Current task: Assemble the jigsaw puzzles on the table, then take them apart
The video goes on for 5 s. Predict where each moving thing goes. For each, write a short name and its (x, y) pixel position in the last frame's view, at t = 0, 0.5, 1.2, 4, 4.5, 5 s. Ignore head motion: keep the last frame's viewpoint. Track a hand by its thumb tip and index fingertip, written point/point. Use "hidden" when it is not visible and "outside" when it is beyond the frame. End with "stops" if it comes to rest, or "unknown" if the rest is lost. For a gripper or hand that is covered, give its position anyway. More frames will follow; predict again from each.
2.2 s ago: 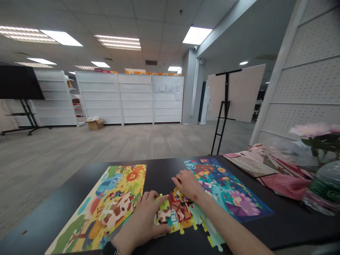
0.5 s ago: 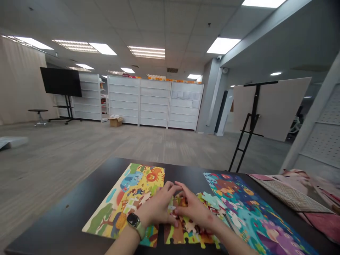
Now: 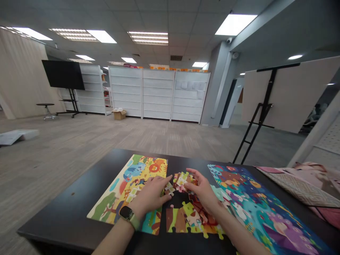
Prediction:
farm jigsaw puzzle pieces: (187, 204) (188, 208) (194, 209) (201, 206) (201, 203) (196, 202)
left hand: (169, 197)/(174, 177) (169, 192)/(181, 176) (175, 232)/(180, 207) (200, 204)/(208, 201) (203, 233)/(210, 222) (195, 230)/(200, 200)
right hand: (185, 182)/(186, 170) (182, 194)/(177, 178) (189, 199)/(182, 193) outside/(216, 241) unknown

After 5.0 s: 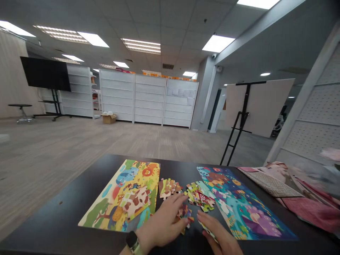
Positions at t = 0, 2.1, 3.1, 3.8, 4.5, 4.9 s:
farm jigsaw puzzle pieces: (186, 200) (173, 189) (180, 197) (178, 196) stops
right hand: (204, 233)/(193, 220) (174, 197)/(169, 187) (184, 201)/(175, 181) (180, 205)/(173, 177) (172, 210)/(169, 181) (178, 206)/(172, 181)

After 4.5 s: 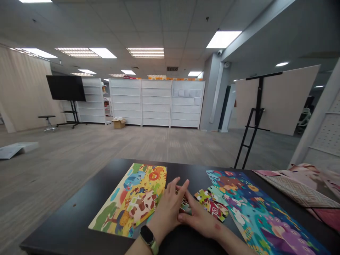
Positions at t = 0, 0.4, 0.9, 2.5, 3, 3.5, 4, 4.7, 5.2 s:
farm jigsaw puzzle pieces: (185, 202) (184, 202) (183, 201) (186, 198) (186, 198) (186, 198) (186, 198) (196, 206) (201, 207)
cow picture puzzle section: (142, 206) (142, 206) hidden hidden (147, 200) (149, 203) (152, 204) (172, 202) hidden
left hand: (184, 220)/(189, 182) (183, 223)/(186, 183) (160, 209)/(163, 182) unknown
right hand: (178, 217)/(175, 186) (185, 213)/(178, 186) (182, 196)/(180, 191) (197, 187)/(193, 187) (197, 188)/(192, 189) (195, 190)/(191, 193) (218, 183)/(210, 176) (209, 236)/(201, 191) (213, 197)/(205, 189)

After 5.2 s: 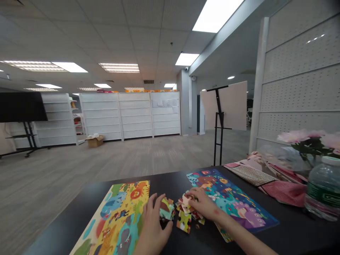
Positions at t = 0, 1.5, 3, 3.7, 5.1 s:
left hand: (165, 223)/(166, 197) (169, 223)/(169, 200) (167, 223)/(165, 195) (184, 237)/(174, 192) (184, 229)/(173, 189)
right hand: (190, 198)/(184, 193) (182, 214)/(178, 194) (183, 197)/(185, 203) (178, 212)/(173, 192) (178, 207)/(176, 190)

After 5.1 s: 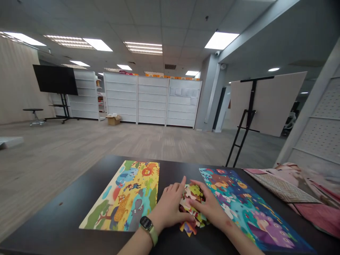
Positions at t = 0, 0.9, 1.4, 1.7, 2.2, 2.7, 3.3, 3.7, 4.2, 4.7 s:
yellow safari animal jigsaw puzzle: (129, 191) (129, 191) (129, 191) (129, 191) (125, 193) (114, 197) (117, 194) (120, 190) (120, 188) (119, 187)
farm jigsaw puzzle pieces: (192, 208) (198, 206) (185, 205) (179, 201) (183, 191) (181, 185) (190, 186) stops
left hand: (194, 221)/(187, 179) (190, 231)/(187, 195) (193, 236)/(183, 184) (175, 217)/(169, 180) (142, 225)/(143, 190) (126, 206)/(120, 206) (118, 199)/(121, 191) (139, 235)/(142, 209) (129, 189)/(134, 193) (128, 235)/(134, 203)
right hand: (191, 198)/(190, 182) (215, 199)/(213, 187) (180, 203)/(180, 184) (179, 193)/(176, 182) (168, 201)/(166, 183) (176, 186)/(173, 174) (149, 221)/(146, 215) (142, 223)/(146, 212) (148, 203)/(144, 191) (154, 196)/(142, 191)

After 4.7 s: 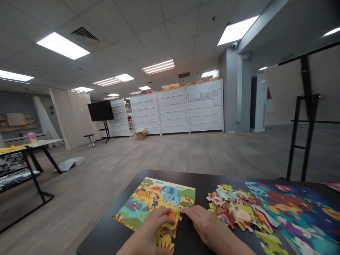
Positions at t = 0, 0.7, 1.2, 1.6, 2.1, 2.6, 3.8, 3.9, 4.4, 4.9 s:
yellow safari animal jigsaw puzzle: (157, 205) (158, 208) (159, 207) (159, 207) (159, 207) (159, 209) (156, 212) stops
left hand: outside/(174, 226) (166, 203)/(172, 207) (171, 233)/(169, 206) (163, 246)/(165, 210) (181, 245)/(177, 203) (176, 248)/(177, 204) (181, 228)/(180, 198) (182, 230)/(183, 201) (170, 230)/(182, 220) (167, 239)/(179, 216)
right hand: (195, 220)/(180, 212) (192, 213)/(184, 207) (190, 220)/(181, 214) (187, 246)/(181, 215) (192, 243)/(178, 216) (190, 245)/(180, 217) (189, 216)/(180, 201) (192, 207)/(186, 194) (192, 226)/(183, 202) (194, 233)/(183, 208)

